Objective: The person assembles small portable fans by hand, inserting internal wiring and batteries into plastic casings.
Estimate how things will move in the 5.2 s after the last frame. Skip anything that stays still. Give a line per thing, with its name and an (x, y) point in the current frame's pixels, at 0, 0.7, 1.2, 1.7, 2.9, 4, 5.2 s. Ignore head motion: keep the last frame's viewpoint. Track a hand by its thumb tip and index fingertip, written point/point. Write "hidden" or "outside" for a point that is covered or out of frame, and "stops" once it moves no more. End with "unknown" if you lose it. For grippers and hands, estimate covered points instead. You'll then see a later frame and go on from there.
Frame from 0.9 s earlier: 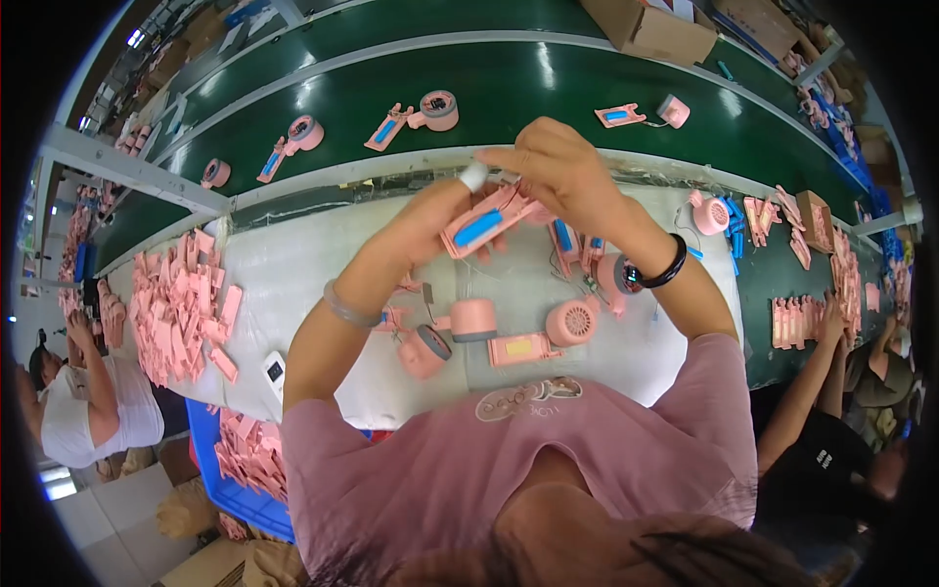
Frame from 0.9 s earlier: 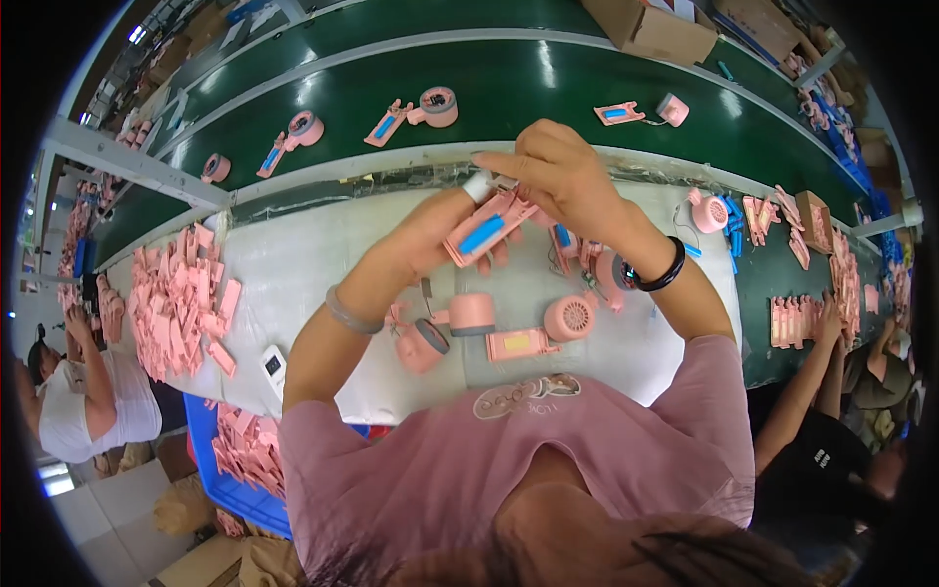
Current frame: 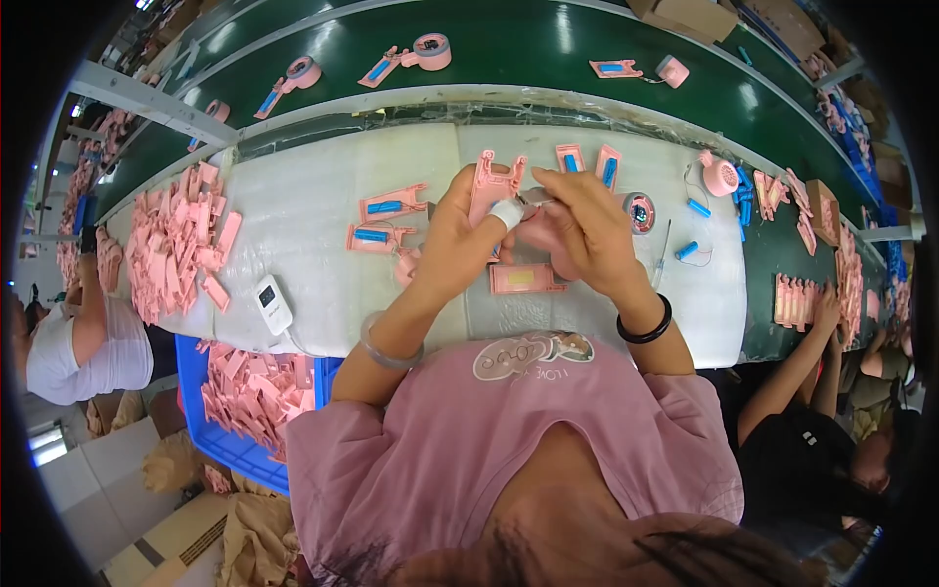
pink fan handle casing with blue battery: (494, 194) (514, 211) (515, 211) (513, 206) (435, 113) (403, 58) (363, 69)
round pink fan head: (541, 227) (549, 244) (546, 245) (536, 247) (513, 85) (417, 37) (417, 37)
pink fan handle casing with blue battery: (613, 69) (613, 69) (613, 69) (613, 69) (613, 69) (613, 69) (500, 190)
round pink fan head: (672, 70) (672, 70) (672, 70) (672, 70) (672, 70) (588, 40) (573, 198)
left hand: (513, 210)/(514, 179) (521, 234)/(531, 195) (527, 233)/(531, 195) (517, 220)/(525, 195) (445, 93)/(448, 96) (402, 62)/(402, 66) (524, 191)/(519, 177)
right hand: (550, 207)/(535, 176) (544, 220)/(543, 212) (544, 221)/(545, 212) (536, 225)/(538, 215) (499, 119)/(513, 64) (562, 66)/(557, 62) (558, 177)/(555, 153)

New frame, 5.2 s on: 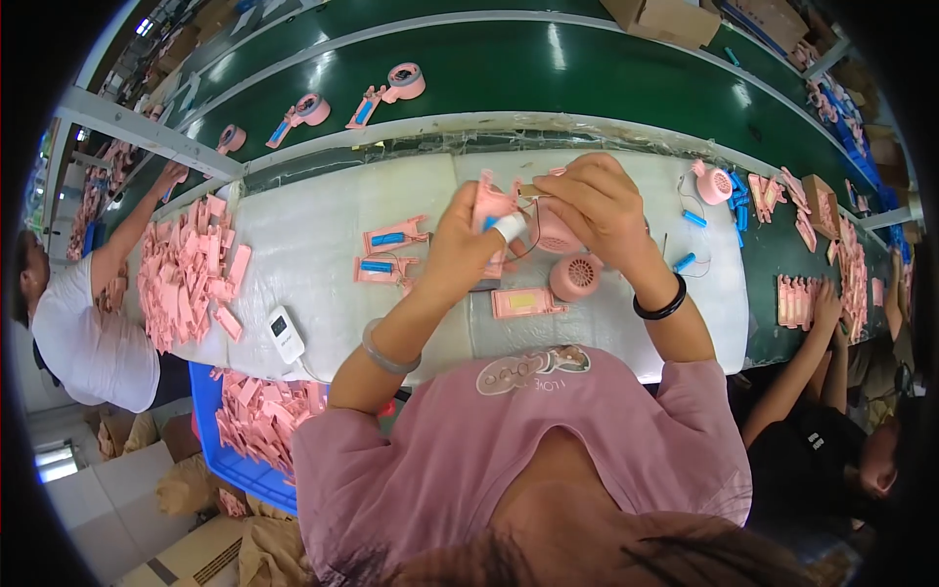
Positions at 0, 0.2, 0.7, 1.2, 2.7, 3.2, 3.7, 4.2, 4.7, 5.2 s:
pink fan handle casing with blue battery: (493, 220) (487, 235) (491, 232) (497, 245) (447, 203) (430, 128) (430, 82) (410, 93) (370, 117) (370, 117)
round pink fan head: (558, 227) (538, 244) (521, 269) (525, 276) (512, 169) (470, 87) (466, 58) (430, 79) stops
round pink fan head: (474, 270) (474, 270) (474, 270) (474, 270) (474, 270) (474, 270) (474, 270) (474, 270) (474, 270) (456, 238)
left hand: (518, 218)/(513, 204) (496, 212)/(503, 196) (506, 245)/(510, 211) (516, 255)/(520, 217) (461, 184)/(466, 181) (448, 112)/(449, 124) (446, 83)/(443, 92) (411, 101)/(405, 92) (388, 248)/(395, 218) (419, 232)/(418, 201)
right hand: (550, 202)/(544, 180) (548, 215)/(541, 189) (534, 238)/(532, 228) (535, 242)/(534, 234) (529, 198)/(540, 144) (491, 128)/(503, 72) (478, 89)/(495, 48) (493, 104)/(496, 69) (443, 251)/(453, 236) (467, 213)/(454, 206)

